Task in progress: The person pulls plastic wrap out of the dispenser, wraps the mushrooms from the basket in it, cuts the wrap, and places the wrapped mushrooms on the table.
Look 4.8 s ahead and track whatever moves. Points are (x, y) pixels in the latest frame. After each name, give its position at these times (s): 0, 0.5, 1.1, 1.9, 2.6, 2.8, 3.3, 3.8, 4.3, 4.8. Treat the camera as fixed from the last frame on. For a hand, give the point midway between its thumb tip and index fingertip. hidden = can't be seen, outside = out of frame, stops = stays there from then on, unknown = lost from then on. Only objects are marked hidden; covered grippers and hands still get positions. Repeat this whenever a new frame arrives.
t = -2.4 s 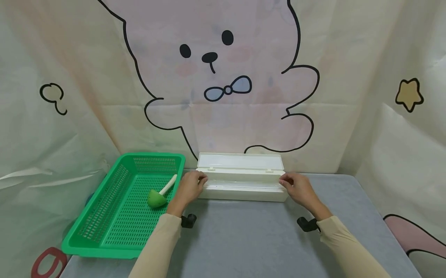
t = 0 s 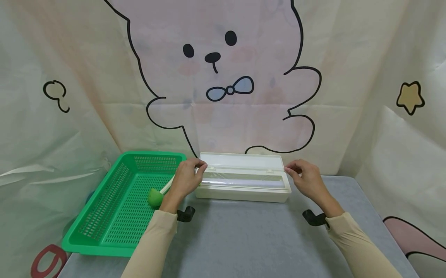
left hand: (209, 166) (209, 165) (209, 164) (207, 162) (206, 162) (205, 162) (204, 161) (203, 160) (202, 159) (201, 157)
right hand: (290, 170) (292, 168) (293, 167) (297, 165) (301, 164) (301, 165) (305, 165) (307, 164) (310, 163) (314, 162)

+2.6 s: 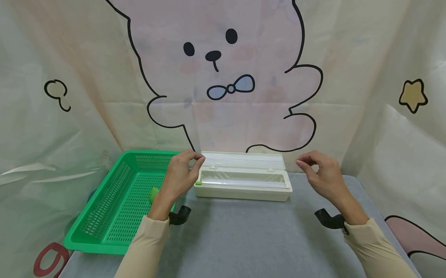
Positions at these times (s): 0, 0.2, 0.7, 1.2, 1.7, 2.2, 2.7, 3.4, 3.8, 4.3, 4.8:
clear plastic wrap sheet: (247, 171) (248, 171) (248, 171) (248, 172) (248, 171) (248, 170) (249, 170) (248, 178) (249, 192) (246, 207) (246, 220)
left hand: (207, 160) (206, 161) (205, 160) (204, 159) (203, 158) (201, 156) (200, 155) (201, 166) (205, 189) (210, 217) (211, 239)
right hand: (302, 163) (302, 163) (306, 164) (308, 163) (312, 161) (315, 160) (318, 160) (313, 172) (307, 190) (291, 216) (288, 243)

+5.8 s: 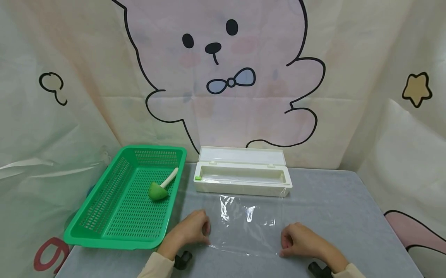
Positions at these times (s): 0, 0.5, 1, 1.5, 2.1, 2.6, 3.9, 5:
left hand: (210, 242) (216, 230) (217, 227) (220, 224) (220, 221) (209, 198) (162, 174) (164, 181)
right hand: (287, 255) (277, 239) (283, 236) (274, 224) stops

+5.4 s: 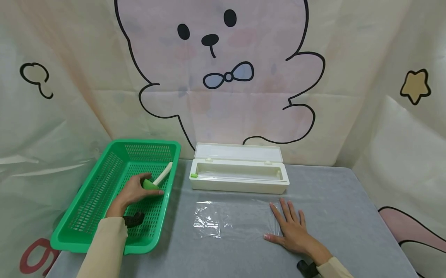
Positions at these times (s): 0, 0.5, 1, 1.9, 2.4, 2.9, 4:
green-capped mushroom with white stem: (155, 183) (156, 183) (156, 183) (153, 176) (150, 172) (156, 166) (199, 180)
left hand: (158, 184) (159, 184) (158, 188) (156, 179) (153, 175) (159, 168) (202, 185)

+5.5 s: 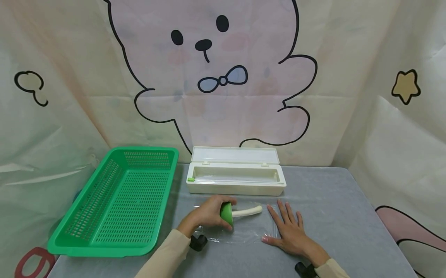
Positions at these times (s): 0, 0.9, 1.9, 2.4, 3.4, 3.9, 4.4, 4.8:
green-capped mushroom with white stem: (236, 213) (236, 214) (233, 215) (233, 215) (234, 210) (234, 204) stops
clear plastic wrap sheet: (238, 222) (238, 222) (238, 222) (238, 221) (240, 212) (239, 205) stops
left hand: (237, 218) (236, 218) (213, 226) (205, 235) (204, 221) (203, 199) (204, 196) (200, 196)
right hand: (270, 223) (272, 218) (274, 241) (276, 240) (284, 229) (280, 205) (276, 200) (275, 202)

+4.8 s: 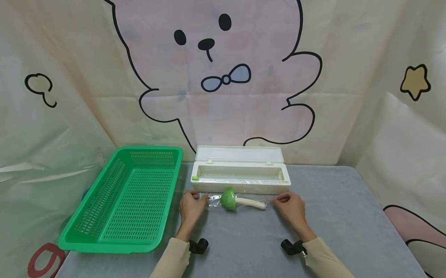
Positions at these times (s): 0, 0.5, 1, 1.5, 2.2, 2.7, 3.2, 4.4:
green-capped mushroom with white stem: (237, 201) (237, 203) (236, 207) (238, 209) (238, 198) (237, 183) (238, 179) (240, 206)
clear plastic wrap sheet: (241, 201) (242, 202) (242, 205) (243, 206) (244, 198) (244, 184) (245, 181) (245, 205)
left hand: (204, 194) (212, 200) (215, 207) (213, 207) (211, 194) (211, 178) (211, 175) (216, 207)
right hand: (279, 200) (277, 204) (274, 208) (279, 210) (283, 199) (283, 180) (285, 177) (270, 210)

